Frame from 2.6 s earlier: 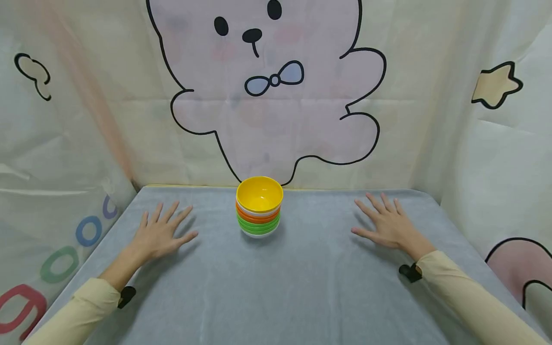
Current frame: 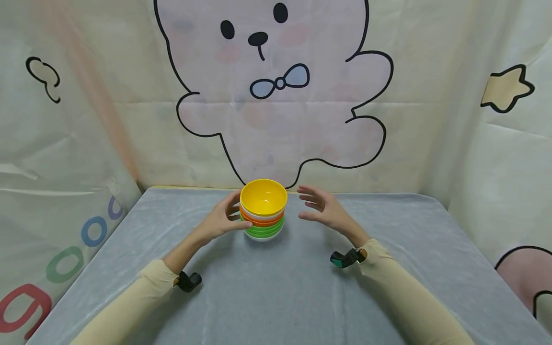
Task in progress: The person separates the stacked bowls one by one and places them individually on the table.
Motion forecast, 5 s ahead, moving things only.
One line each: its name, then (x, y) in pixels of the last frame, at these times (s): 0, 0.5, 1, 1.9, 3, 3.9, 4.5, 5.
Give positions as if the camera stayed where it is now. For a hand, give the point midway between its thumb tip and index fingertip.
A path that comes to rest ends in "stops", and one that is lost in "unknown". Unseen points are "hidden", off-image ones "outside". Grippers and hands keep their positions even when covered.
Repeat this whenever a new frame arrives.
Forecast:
yellow bowl: (264, 198) (264, 198) (264, 198) (265, 198) (286, 183) (315, 189) (318, 196) (316, 196)
right hand: (303, 201) (290, 197) (279, 196) (275, 196) (297, 182) (326, 189) (328, 196) (326, 196)

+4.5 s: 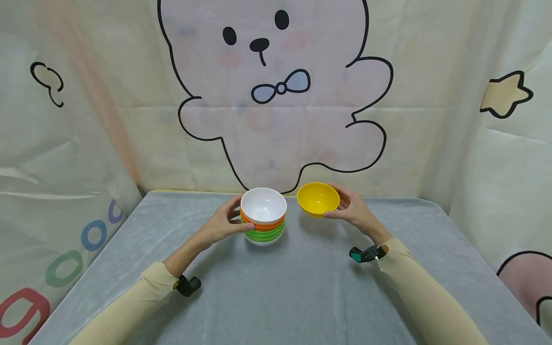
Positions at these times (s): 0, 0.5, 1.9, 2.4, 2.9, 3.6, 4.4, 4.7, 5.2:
right hand: (329, 200) (326, 200) (321, 204) (323, 205) (338, 201) (344, 200) (339, 202) (333, 201) (318, 198)

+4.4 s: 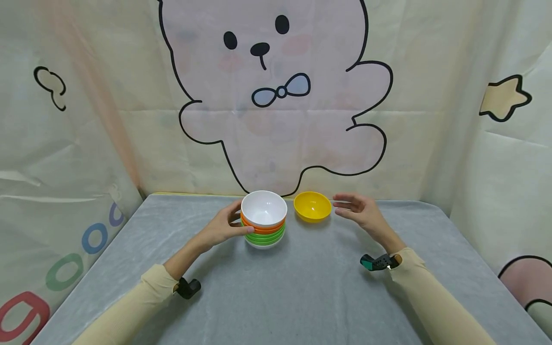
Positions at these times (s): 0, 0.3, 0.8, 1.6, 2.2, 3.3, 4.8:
right hand: (340, 205) (333, 204) (319, 202) (300, 203) (286, 204) (274, 206) (275, 203)

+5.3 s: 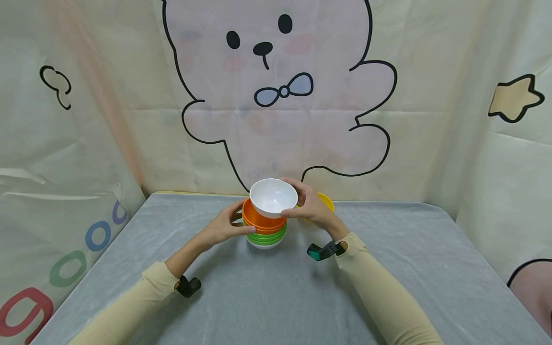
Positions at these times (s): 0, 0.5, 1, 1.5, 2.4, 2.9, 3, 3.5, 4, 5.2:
white bowl: (273, 197) (284, 192) (299, 191) (308, 196) (317, 205) (326, 207) (328, 207) (343, 206) (356, 205) (357, 210)
right hand: (281, 196) (293, 190) (306, 190) (316, 195) (326, 205) (336, 207) (339, 207) (354, 207) (367, 207) (366, 210)

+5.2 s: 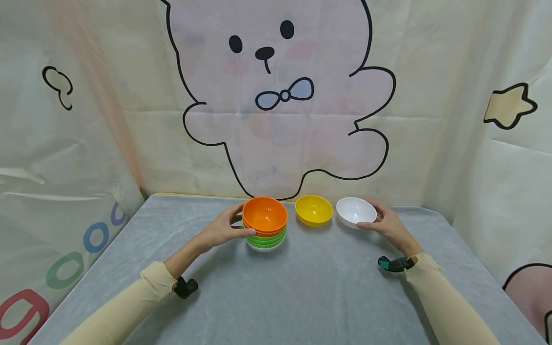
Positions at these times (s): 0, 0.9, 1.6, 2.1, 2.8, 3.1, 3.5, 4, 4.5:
right hand: (365, 213) (365, 215) (382, 208) (387, 207) (373, 211) (364, 209) (350, 208) (334, 207) (317, 209)

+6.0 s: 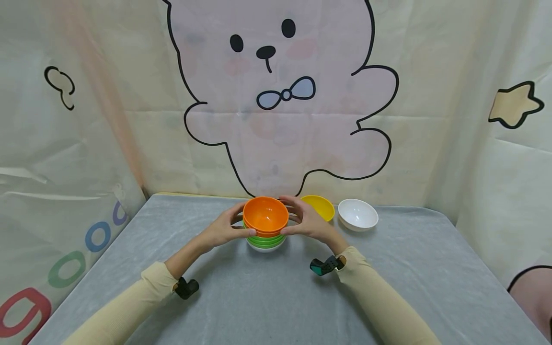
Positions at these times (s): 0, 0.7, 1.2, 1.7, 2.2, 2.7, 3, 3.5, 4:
orange bowl: (266, 216) (266, 215) (267, 215) (269, 211) (279, 199) (300, 198) (310, 202) (319, 207) (328, 210)
left hand: (260, 217) (260, 217) (260, 217) (259, 217) (259, 225) stops
right hand: (281, 214) (275, 214) (277, 214) (278, 210) (288, 200) (309, 198) (319, 201) (328, 207) (337, 211)

